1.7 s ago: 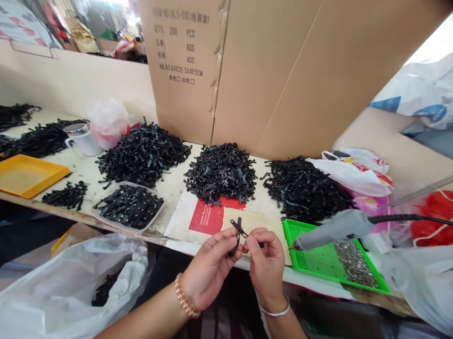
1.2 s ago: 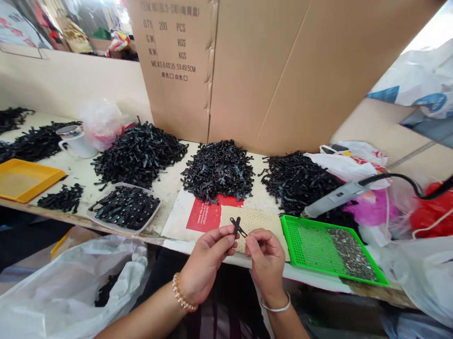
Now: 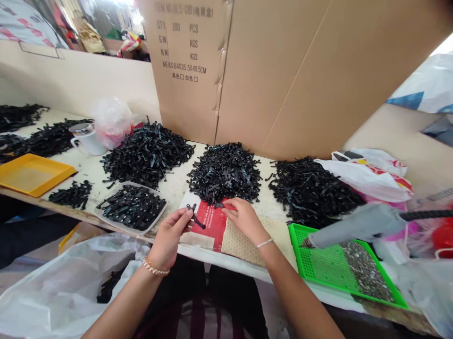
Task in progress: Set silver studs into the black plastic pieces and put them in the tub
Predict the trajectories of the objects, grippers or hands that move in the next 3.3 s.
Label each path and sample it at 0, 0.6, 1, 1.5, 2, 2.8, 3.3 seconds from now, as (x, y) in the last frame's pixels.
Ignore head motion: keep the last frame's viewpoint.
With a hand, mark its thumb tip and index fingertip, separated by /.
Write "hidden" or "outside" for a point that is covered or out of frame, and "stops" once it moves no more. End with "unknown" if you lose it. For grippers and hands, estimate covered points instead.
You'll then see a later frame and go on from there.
long black plastic piece: (197, 219) (213, 236) (223, 246) (225, 260) (229, 265) (228, 256) (227, 253)
black plastic link piece: (193, 209) (214, 224) (219, 230) (230, 240) (230, 241) (228, 237) (226, 234)
short black plastic piece: (220, 205) (220, 230) (227, 237) (239, 227) (236, 228) (234, 225) (232, 224)
left hand: (196, 214)/(194, 215) (211, 227)/(214, 228) (220, 234)/(224, 235) (228, 246)/(228, 250) (234, 252)/(233, 258) (235, 246)/(233, 254) (232, 244)/(233, 250)
right hand: (226, 211)/(224, 208) (223, 224)/(221, 227) (226, 229)/(226, 225) (239, 236)/(239, 225) (237, 235)/(236, 225) (232, 234)/(234, 224) (232, 232)/(234, 223)

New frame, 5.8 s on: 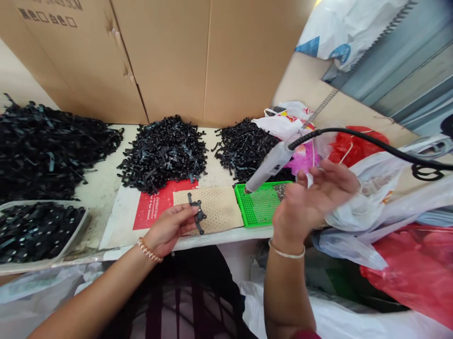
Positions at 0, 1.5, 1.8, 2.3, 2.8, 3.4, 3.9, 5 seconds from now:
grey electric screwdriver: (269, 166) (284, 184) (283, 184) (285, 184) (270, 169) (267, 171) (268, 173) (297, 185)
long black plastic piece: (197, 218) (226, 208) stops
left hand: (200, 211)/(197, 211) (235, 204)/(228, 204) stops
right hand: (261, 188)/(300, 162) (266, 182)/(266, 180) (265, 182)/(265, 181) (267, 181)/(268, 178) (253, 166)/(251, 165) (249, 168)/(249, 167) (249, 169)/(249, 168) (276, 181)/(277, 179)

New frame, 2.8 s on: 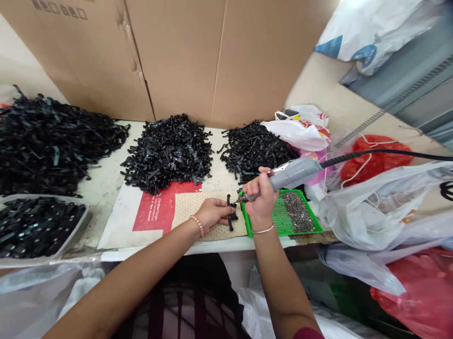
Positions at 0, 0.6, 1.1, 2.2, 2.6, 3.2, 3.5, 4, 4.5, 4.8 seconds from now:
grey electric screwdriver: (282, 178) (278, 180) (279, 182) (311, 199) (302, 200) (296, 197) (315, 200) (281, 193) (280, 196) (283, 197)
right hand: (263, 174)/(261, 172) (259, 176)/(258, 174) (258, 177)/(258, 176) (288, 192)/(287, 189) (279, 193)/(281, 191) (274, 194)/(275, 194) (291, 192)/(290, 187) (258, 188)/(259, 186) stops

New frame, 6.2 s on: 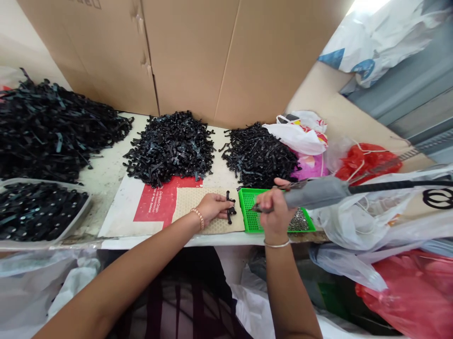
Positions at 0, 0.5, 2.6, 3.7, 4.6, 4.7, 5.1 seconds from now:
grey electric screwdriver: (306, 196) (296, 194) hidden (278, 175) (273, 169) (271, 171) (278, 185)

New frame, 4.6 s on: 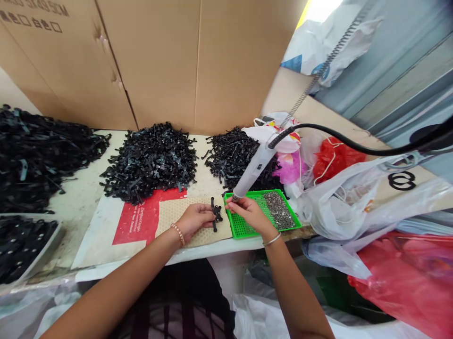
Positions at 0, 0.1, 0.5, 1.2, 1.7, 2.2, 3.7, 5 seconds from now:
grey electric screwdriver: (253, 170) (252, 172) (261, 185) (261, 185) (261, 185) (261, 185) (261, 185) (246, 161)
right hand: (229, 206)/(226, 202) (230, 206)/(227, 204) (236, 213)/(234, 213) (248, 219)/(236, 212) (251, 225)/(238, 218) (240, 220)/(230, 208) (243, 221)/(235, 213) (234, 180)/(250, 158)

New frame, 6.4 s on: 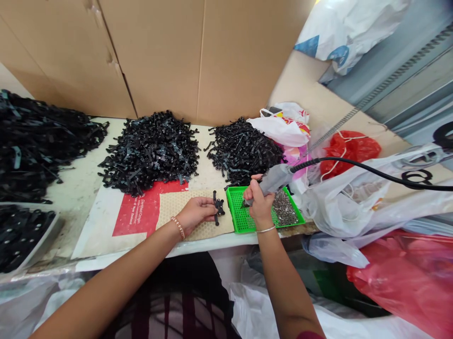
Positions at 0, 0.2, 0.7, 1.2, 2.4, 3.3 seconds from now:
grey electric screwdriver: (270, 184) (270, 184) (270, 183) (268, 183) (262, 180) (260, 181)
right hand: (253, 181)/(254, 179) (253, 181)/(255, 179) (253, 181)/(255, 179) (251, 182)/(253, 181) (241, 177)/(242, 175) (238, 178)/(240, 176)

